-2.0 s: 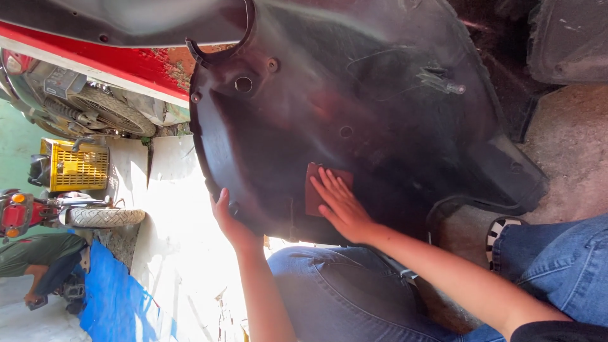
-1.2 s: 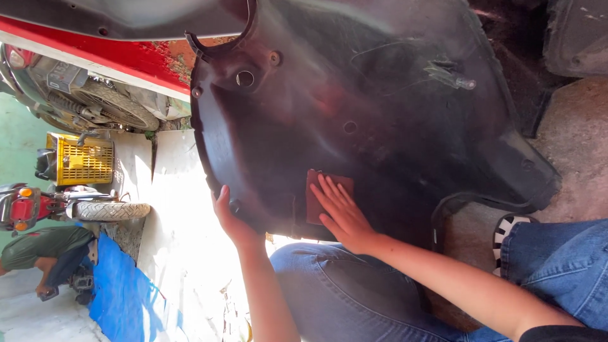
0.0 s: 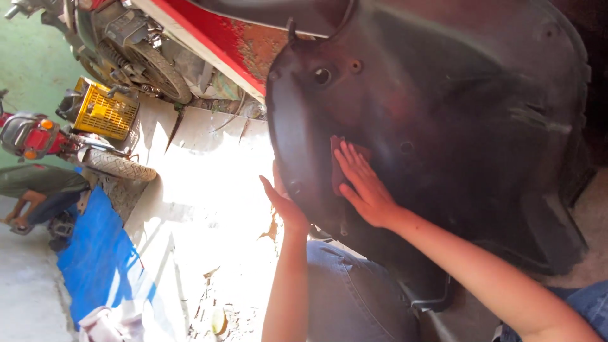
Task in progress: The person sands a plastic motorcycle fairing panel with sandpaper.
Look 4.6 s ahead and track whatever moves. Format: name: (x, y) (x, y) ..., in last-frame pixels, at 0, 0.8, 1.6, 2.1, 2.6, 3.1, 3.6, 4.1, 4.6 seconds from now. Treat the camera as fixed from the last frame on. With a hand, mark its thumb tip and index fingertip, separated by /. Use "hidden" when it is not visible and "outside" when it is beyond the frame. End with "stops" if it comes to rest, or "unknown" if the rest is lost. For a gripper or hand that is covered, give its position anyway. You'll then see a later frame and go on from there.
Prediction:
black plastic motorcycle fairing panel: (429, 138) (419, 127) (420, 131) (418, 136) (444, 122) (471, 95) (468, 99) (467, 91) (472, 95)
reddish-brown sandpaper piece: (350, 166) (314, 186) (311, 181) (311, 178) (334, 197) (336, 186) (332, 168) (323, 127) (329, 95)
left hand: (261, 179)/(278, 158) (263, 177)/(290, 153) (270, 178)/(293, 154) (291, 171)/(302, 166) (316, 201)/(310, 184) (314, 197)/(316, 185) (298, 188)/(312, 183) (297, 200)/(306, 176) (304, 199)/(315, 177)
right hand: (341, 186)/(339, 149) (314, 221)/(294, 193) (311, 195)/(292, 179) (307, 186)/(291, 171) (338, 229)/(318, 199) (331, 215)/(318, 190) (328, 196)/(308, 173) (316, 144)/(300, 121) (321, 113)/(310, 87)

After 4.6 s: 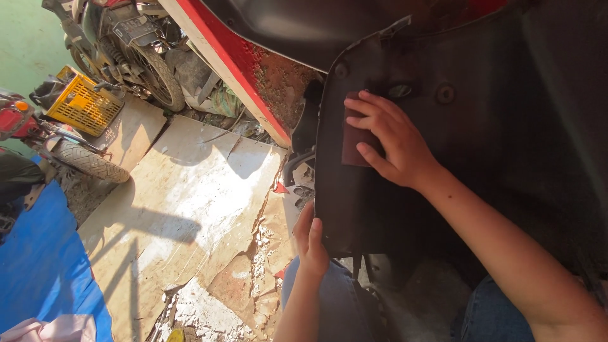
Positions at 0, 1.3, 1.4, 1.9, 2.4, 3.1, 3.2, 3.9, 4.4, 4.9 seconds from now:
black plastic motorcycle fairing panel: (480, 157) (486, 162) (491, 160) (485, 164) (478, 165) (484, 170) (482, 173) (469, 186) (473, 185) (471, 178)
reddish-brown sandpaper piece: (367, 130) (358, 145) (365, 121) (370, 139) (371, 150) (370, 144) (382, 132) (383, 140) (374, 138) (364, 165)
left hand: (316, 218)/(325, 199) (323, 223)/(328, 206) (324, 224)/(329, 208) (318, 220)/(327, 205) (308, 219)/(313, 202) (307, 218)/(318, 198) (304, 217)/(316, 199) (286, 209)/(289, 190) (290, 212)/(296, 192) (283, 212)/(289, 195)
right hand: (357, 143)/(351, 119) (338, 163)/(331, 138) (351, 130)/(347, 107) (363, 160)/(355, 124) (364, 166)/(380, 119) (364, 156)/(384, 114) (381, 136)/(396, 106) (368, 149)/(390, 115) (365, 144)/(388, 113) (343, 180)/(360, 135)

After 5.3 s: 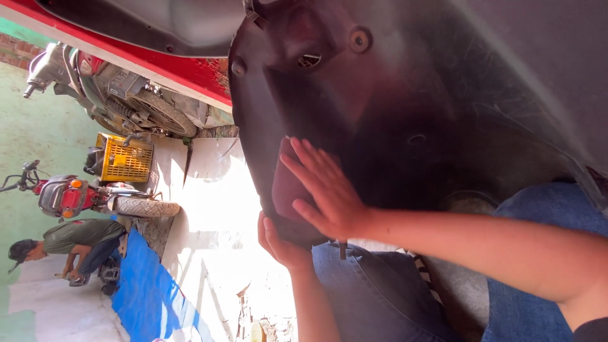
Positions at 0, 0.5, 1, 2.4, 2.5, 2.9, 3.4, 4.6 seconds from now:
black plastic motorcycle fairing panel: (444, 111) (444, 110) (442, 101) (440, 112) (447, 111) (434, 112) (426, 116) (415, 118)
reddish-brown sandpaper piece: (302, 181) (313, 145) (306, 181) (325, 195) (328, 152) (310, 140) (316, 140) (316, 157)
left hand: (263, 222)/(275, 204) (267, 218)/(281, 206) (266, 222)/(280, 207) (223, 90)/(226, 67) (237, 87)/(238, 69) (231, 80)/(222, 47) (249, 78)/(237, 51) (247, 70)/(235, 44)
right hand: (294, 202)/(287, 155) (316, 161)/(322, 109) (308, 203)/(306, 152) (330, 214)/(315, 167) (331, 166)/(323, 121) (314, 155)/(308, 107) (316, 145)/(313, 102) (323, 168)/(320, 119)

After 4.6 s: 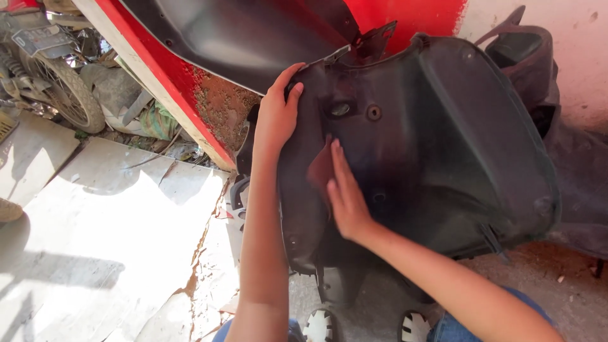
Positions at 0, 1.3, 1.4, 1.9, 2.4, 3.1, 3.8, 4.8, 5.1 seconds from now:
black plastic motorcycle fairing panel: (404, 171) (414, 175) (412, 175) (421, 171) (434, 171) (434, 177) (439, 172) (436, 178) (434, 175)
reddish-brown sandpaper piece: (324, 171) (321, 159) (316, 163) (363, 134) (380, 91) (376, 107) (374, 109) (398, 100) (391, 101)
left hand: (301, 84)/(300, 63) (302, 82)/(301, 61) (303, 85)/(303, 63) (294, 78)/(302, 65) (305, 85)/(311, 67) (323, 90)/(329, 70) (309, 88)/(318, 71) (314, 88)/(323, 68) (309, 89)/(317, 69)
right hand: (329, 181)/(338, 145) (319, 177)/(336, 136) (310, 192)/(331, 137) (395, 117)/(366, 110) (383, 101)/(384, 81) (351, 129)/(375, 85) (357, 136)/(373, 83) (394, 119)/(388, 84) (391, 121)/(380, 87)

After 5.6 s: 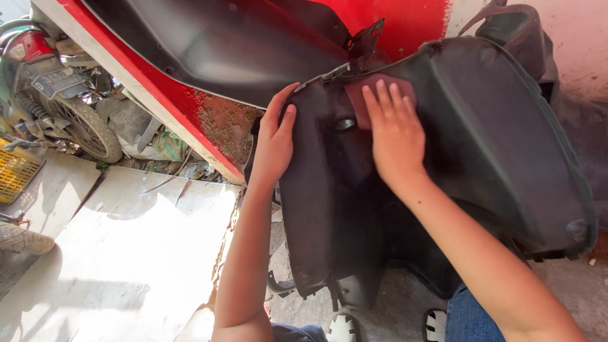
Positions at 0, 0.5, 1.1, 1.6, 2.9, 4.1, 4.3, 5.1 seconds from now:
reddish-brown sandpaper piece: (378, 102) (349, 115) (371, 105) (352, 119) (377, 105) (326, 132) (335, 119) (358, 115)
left hand: (290, 105)/(295, 83) (292, 105)/(297, 85) (294, 105)/(297, 87) (293, 106)/(295, 91) (289, 103)/(293, 90) (272, 96)/(298, 91) stops
right hand: (378, 120)/(365, 88) (371, 131)/(347, 97) (380, 122)/(365, 92) (367, 138)/(351, 112) (374, 119)/(361, 98) (341, 150)/(318, 126) (341, 138)/(321, 114) (371, 132)/(349, 109)

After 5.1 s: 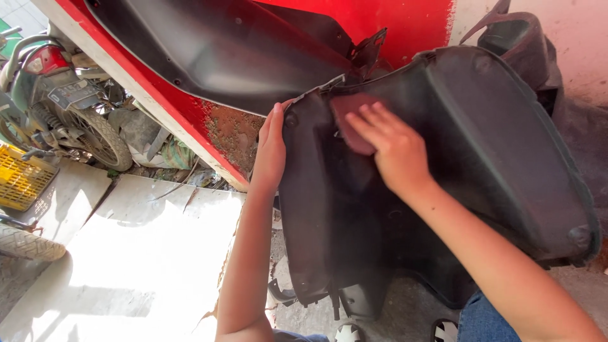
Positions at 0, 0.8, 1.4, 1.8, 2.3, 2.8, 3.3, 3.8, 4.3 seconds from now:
black plastic motorcycle fairing panel: (423, 188) (419, 185) (410, 182) (410, 185) (418, 185) (420, 186) (424, 188) (423, 186) (418, 182)
reddish-brown sandpaper piece: (359, 122) (384, 108) (387, 141) (382, 141) (408, 108) (393, 112) (399, 101) (398, 118) (372, 150)
left hand: (275, 105)/(295, 99) (279, 106)/(291, 99) (274, 107)/(285, 100) (275, 107)/(285, 100) (289, 108)/(294, 99) (295, 107)/(296, 97) (293, 112)/(294, 102) (296, 107)/(296, 96) (287, 106)/(288, 98)
right hand: (373, 138)/(350, 116) (382, 125)/(371, 104) (384, 167)/(376, 143) (365, 187)/(365, 139) (380, 138)/(397, 95) (363, 143)/(387, 101) (367, 138)/(391, 94) (367, 153)/(389, 111) (352, 183)/(363, 147)

